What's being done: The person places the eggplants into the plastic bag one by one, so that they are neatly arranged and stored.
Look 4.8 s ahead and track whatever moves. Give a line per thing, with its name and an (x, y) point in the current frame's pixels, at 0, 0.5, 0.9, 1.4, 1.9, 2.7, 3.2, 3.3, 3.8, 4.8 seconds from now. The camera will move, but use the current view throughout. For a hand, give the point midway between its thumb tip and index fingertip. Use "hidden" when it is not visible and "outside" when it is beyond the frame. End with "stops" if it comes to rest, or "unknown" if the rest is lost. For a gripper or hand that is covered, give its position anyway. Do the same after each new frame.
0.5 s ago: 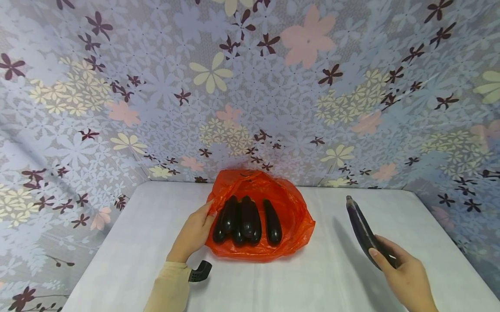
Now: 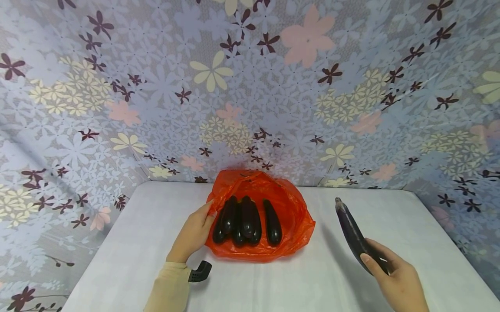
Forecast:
long dark purple eggplant: (354, 236) (344, 238) (334, 241) (322, 242) (311, 242) (295, 241) (290, 235) (288, 234) (282, 227) (274, 214)
right hand: (369, 244) (360, 246) (348, 248) (336, 248) (324, 248) (306, 244) (299, 237) (298, 236) (292, 230) (281, 217)

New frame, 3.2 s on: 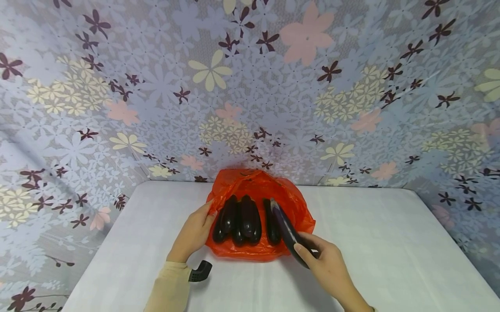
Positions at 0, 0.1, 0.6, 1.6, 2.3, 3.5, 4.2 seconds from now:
long dark purple eggplant: (290, 234) (288, 233) (282, 227) (274, 213) (268, 210) (266, 212) hidden
right hand: (299, 237) (298, 235) (292, 229) (281, 217) (276, 214) (271, 214) unknown

